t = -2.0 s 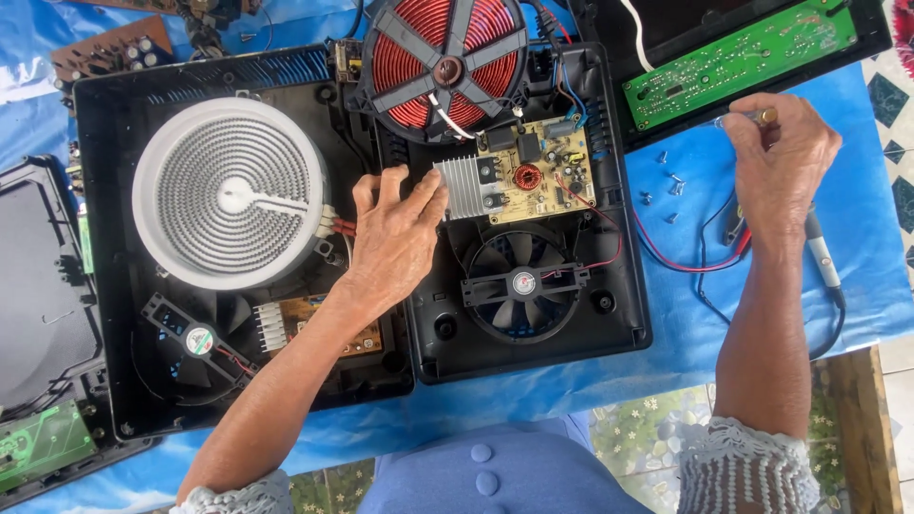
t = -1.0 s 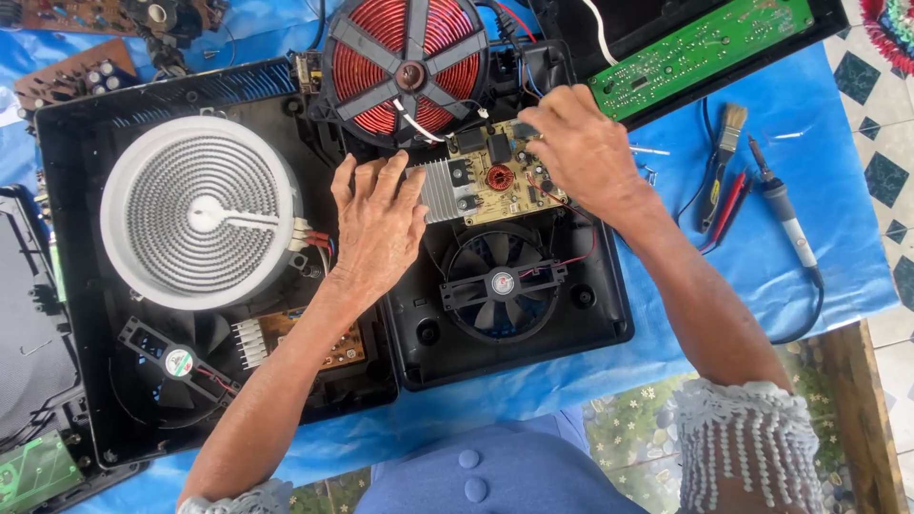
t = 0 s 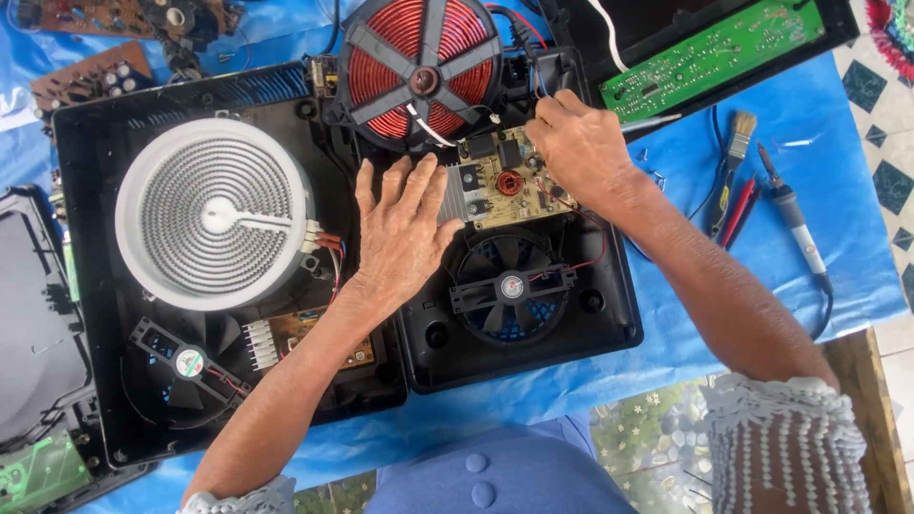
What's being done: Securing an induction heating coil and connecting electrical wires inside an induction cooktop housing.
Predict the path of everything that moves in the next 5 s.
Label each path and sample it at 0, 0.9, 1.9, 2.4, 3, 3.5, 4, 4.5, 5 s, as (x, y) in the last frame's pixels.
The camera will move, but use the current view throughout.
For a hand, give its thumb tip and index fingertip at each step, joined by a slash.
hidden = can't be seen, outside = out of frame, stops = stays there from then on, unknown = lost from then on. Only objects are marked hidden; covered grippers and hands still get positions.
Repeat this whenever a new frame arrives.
slim screwdriver with brass cap: (607, 133) (604, 129) (601, 145) (547, 140) (528, 145) (549, 138) stops
left hand: (455, 222)/(440, 170) (472, 226)/(455, 168) (475, 233)/(455, 170) stops
right hand: (548, 126)/(544, 137) (549, 121)/(544, 131) (541, 142)/(540, 133) (539, 124)/(519, 121) (510, 154)/(524, 141) (531, 132)/(545, 133) (532, 134)/(545, 132) (533, 135)/(548, 136) (536, 135)/(552, 136)

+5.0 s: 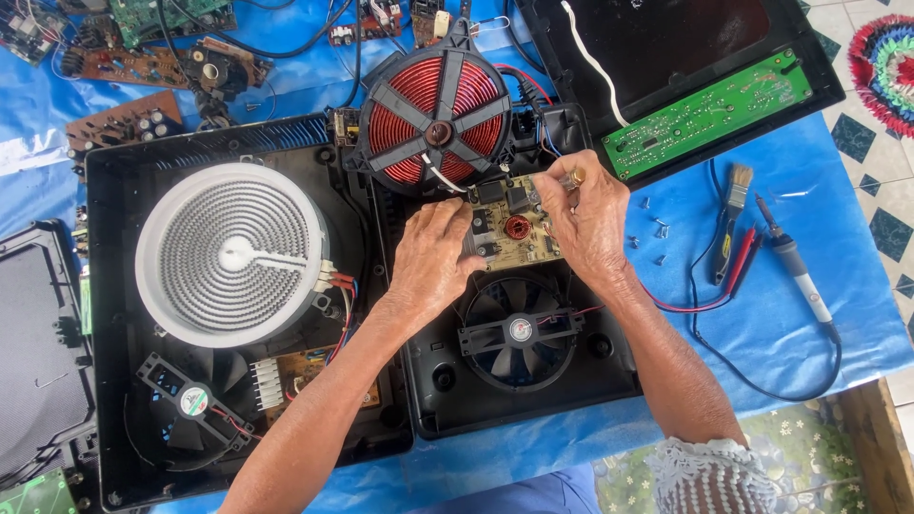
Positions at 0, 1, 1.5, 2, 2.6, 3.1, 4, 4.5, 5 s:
copper induction coil in black frame: (437, 133) (437, 133) (437, 133) (437, 133) (437, 133) (441, 132) (479, 146) stops
slim screwdriver with brass cap: (553, 181) (549, 183) (544, 185) (585, 166) (630, 158) (577, 181) (580, 187) (577, 200) (558, 206)
left hand: (482, 265)/(469, 207) (482, 264)/(468, 206) (482, 263)/(468, 207) (475, 257)/(464, 204) (432, 133)/(409, 85) (424, 75)/(415, 83) (478, 118)/(464, 120) (476, 121)/(469, 116) (477, 123)/(465, 125)
right hand: (541, 172)/(555, 174) (534, 175)/(548, 175) (531, 178)/(543, 176) (598, 145)/(599, 148) (610, 135)/(612, 134) (540, 171)/(536, 160) (536, 186)/(525, 175) (524, 199)/(523, 194) (502, 210)/(505, 203)

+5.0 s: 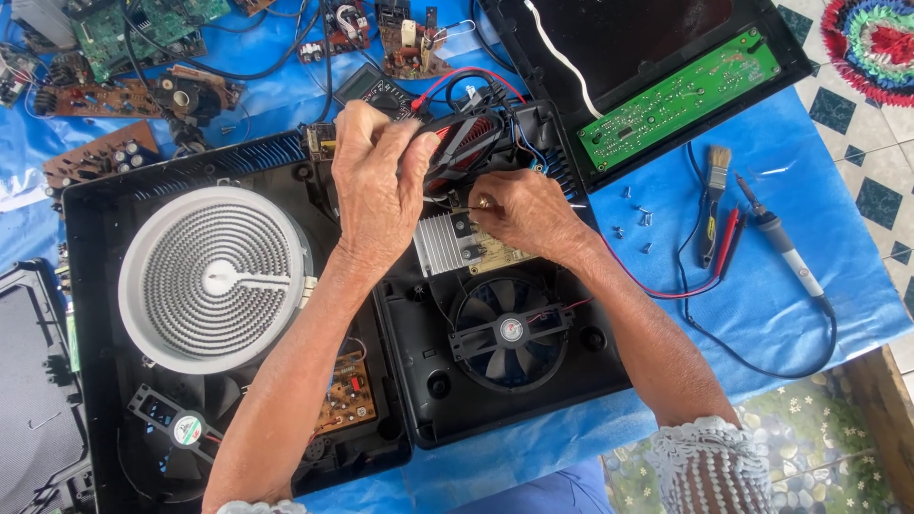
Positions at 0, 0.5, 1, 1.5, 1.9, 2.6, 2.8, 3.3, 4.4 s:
slim screwdriver with brass cap: (531, 204) (550, 198) (540, 201) (536, 202) (535, 202) (550, 197) (558, 194) (598, 192) (567, 126)
left hand: (432, 129)/(423, 132) (440, 132)/(431, 139) (435, 121)/(422, 130) (421, 118)/(409, 129) (420, 117)/(408, 127) (422, 112)/(410, 118) (425, 111)/(411, 116) (439, 123)/(412, 102) (417, 191)/(401, 153)
right hand: (476, 212)/(479, 206) (496, 201)/(494, 193) (493, 207)/(489, 202) (484, 212)/(484, 200) (483, 212)/(484, 207) (490, 204)/(492, 197) (503, 195)/(500, 196) (533, 188)/(537, 187) (497, 128)/(497, 108)

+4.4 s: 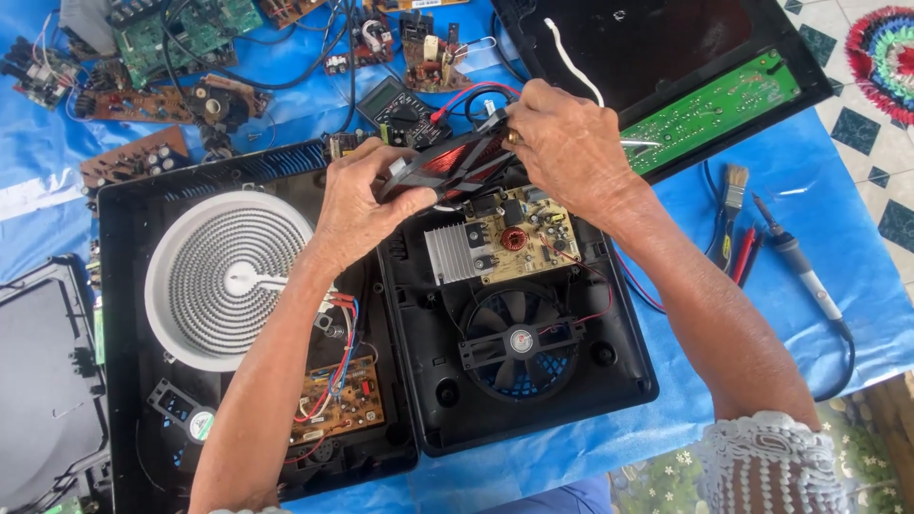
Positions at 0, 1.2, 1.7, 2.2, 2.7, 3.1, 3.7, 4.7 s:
copper induction coil in black frame: (456, 163) (459, 164) (467, 170) (473, 164) (449, 165) (455, 168) (459, 173) (462, 185)
slim screwdriver with brass cap: (586, 140) (572, 131) (586, 142) (592, 155) (589, 194) (584, 190) (571, 210) (560, 223)
left hand: (436, 199)/(422, 161) (440, 194)/(430, 180) (449, 202)/(444, 182) (454, 195)/(455, 170) (431, 177)/(424, 166) (438, 186)/(435, 170) (444, 196)/(440, 178) (447, 201)/(445, 189)
right hand: (516, 140)/(517, 121) (485, 141)/(484, 127) (505, 154)/(503, 140) (537, 151)/(549, 136) (529, 185)/(521, 186) (525, 183)/(518, 182) (500, 225)/(504, 210) (505, 235)/(499, 231)

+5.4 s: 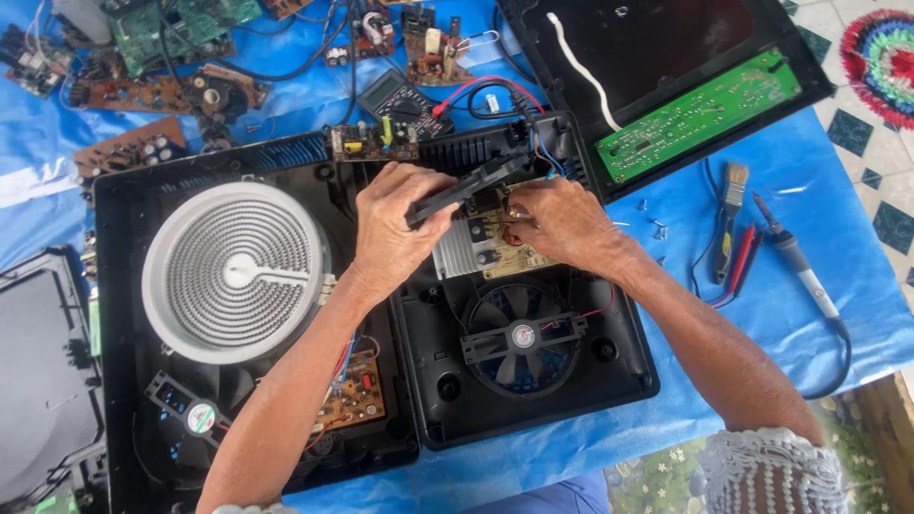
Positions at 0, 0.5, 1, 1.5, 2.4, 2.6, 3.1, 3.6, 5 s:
copper induction coil in black frame: (468, 184) (474, 195) (477, 194) (478, 193) (481, 197) (481, 200) (484, 197) (489, 197) (492, 199)
slim screwdriver with brass cap: (570, 218) (574, 222) (583, 223) stops
left hand: (459, 195)/(459, 185) (457, 205)/(462, 190) (457, 207)/(464, 193) (460, 207)/(466, 194) (462, 212)/(464, 193) (464, 211)/(464, 192) (467, 211)/(467, 192) (479, 214)/(479, 192) (475, 212)/(476, 197)
right hand: (512, 229)/(512, 214) (518, 231)/(516, 217) (524, 236)/(521, 220) stops

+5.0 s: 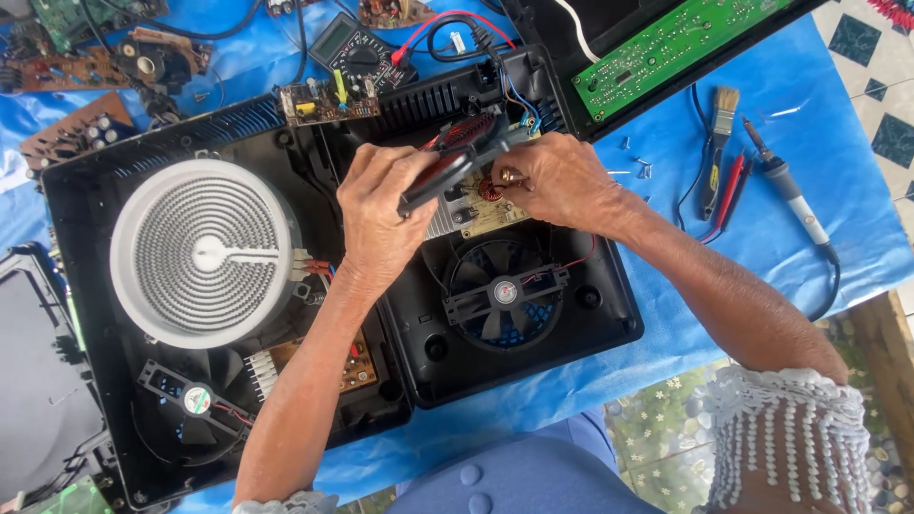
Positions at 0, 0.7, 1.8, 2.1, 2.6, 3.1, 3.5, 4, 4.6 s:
copper induction coil in black frame: (457, 157) (427, 114) stops
slim screwdriver with brass cap: (568, 174) (562, 160) (546, 178) (545, 182) (541, 190) (541, 195) (565, 166) (525, 163) (527, 150)
left hand: (439, 174)/(439, 156) (410, 133)/(402, 102) (416, 125)/(397, 114) (417, 129)/(398, 118) (414, 131)/(393, 122) (419, 131)/(399, 119) (417, 129)/(406, 102) stops
right hand: (509, 190)/(502, 180) (510, 170)/(499, 164) (487, 183)/(480, 176) (481, 185)/(479, 179) (484, 192)/(479, 187) (494, 195)/(488, 199) (538, 179)/(557, 175) (443, 179)/(455, 147) (464, 148)/(469, 146)

